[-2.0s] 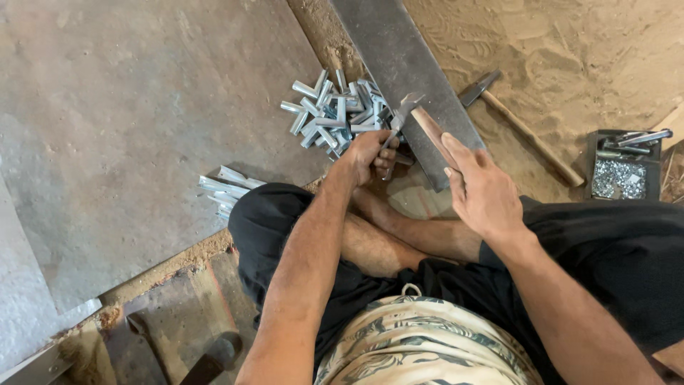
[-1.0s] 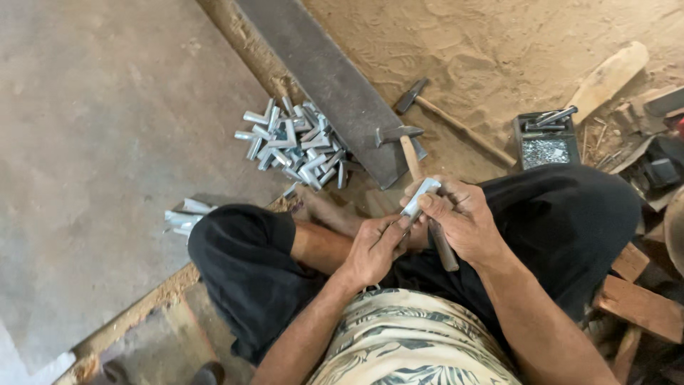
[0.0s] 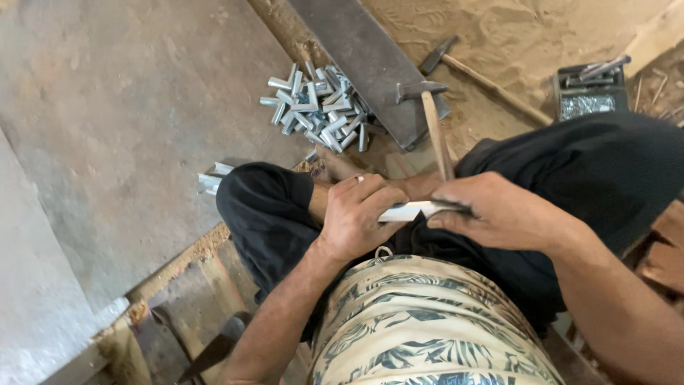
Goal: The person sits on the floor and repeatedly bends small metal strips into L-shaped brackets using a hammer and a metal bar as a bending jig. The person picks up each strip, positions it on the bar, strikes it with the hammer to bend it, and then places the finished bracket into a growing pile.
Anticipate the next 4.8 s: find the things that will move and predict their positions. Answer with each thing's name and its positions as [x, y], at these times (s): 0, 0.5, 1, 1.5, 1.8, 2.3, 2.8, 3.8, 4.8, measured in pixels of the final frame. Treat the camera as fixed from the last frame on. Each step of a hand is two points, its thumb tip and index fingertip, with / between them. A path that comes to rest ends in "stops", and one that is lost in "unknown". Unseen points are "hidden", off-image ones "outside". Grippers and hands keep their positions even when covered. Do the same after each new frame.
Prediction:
wooden-handled hammer: [436, 134] [436, 134] [436, 134] [422, 130] [427, 74] [401, 43] [402, 86] [410, 126] [410, 126]
notched metal strip: [419, 211] [406, 206] [403, 182] [366, 84] [380, 83] [394, 81] [391, 77] [406, 120] [365, 107]
left hand: [404, 215]/[397, 201] [411, 203]/[411, 179] [391, 168]/[406, 154] [378, 100]/[350, 43] [381, 100]/[344, 49] [389, 101]/[349, 48] [386, 101]/[352, 42] [381, 103]/[386, 99] [184, 193]/[184, 192]
right hand: [436, 223]/[435, 207] [417, 217]/[415, 198] [402, 196]/[430, 161] [411, 137]/[435, 97] [425, 101]/[431, 58] [413, 74]/[401, 35] [418, 111]/[399, 80] [400, 120]/[406, 126] [425, 134]/[436, 120]

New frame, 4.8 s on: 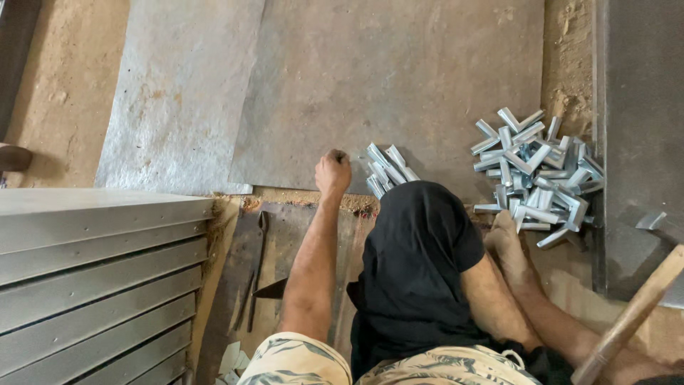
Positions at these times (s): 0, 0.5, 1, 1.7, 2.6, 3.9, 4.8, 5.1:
wooden-handled hammer: [639, 305] [639, 305] [639, 305] [639, 305] [639, 305] [633, 293] [679, 266] [674, 256]
notched metal strip: hidden hidden hidden hidden [506, 82] [640, 113] stops
notched metal strip: hidden hidden hidden hidden hidden [370, 143] [594, 202] [599, 203]
left hand: [347, 154]/[347, 151] [356, 159]/[355, 150] [334, 144]/[336, 145] [395, 143]/[396, 143] [518, 133]/[537, 127] [353, 138]/[356, 136] [575, 202]/[573, 193] [576, 203]/[579, 191]

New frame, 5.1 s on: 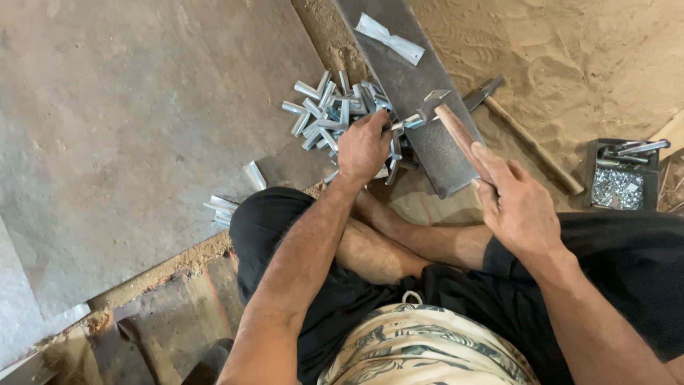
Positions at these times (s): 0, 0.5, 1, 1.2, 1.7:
wooden-handled hammer: [462, 141] [470, 136] [463, 142] [489, 167] [515, 185]
notched metal strip: [404, 124] [407, 125] [404, 121] [421, 123] [468, 231]
left hand: [390, 132]/[386, 122] [390, 135]/[399, 147] [393, 141]/[397, 143] [403, 136]/[389, 127] [462, 241]/[474, 223]
right hand: [477, 187]/[479, 148] [477, 179]/[484, 145] [468, 183]/[475, 150] [482, 191]/[499, 153] [476, 247]/[479, 234]

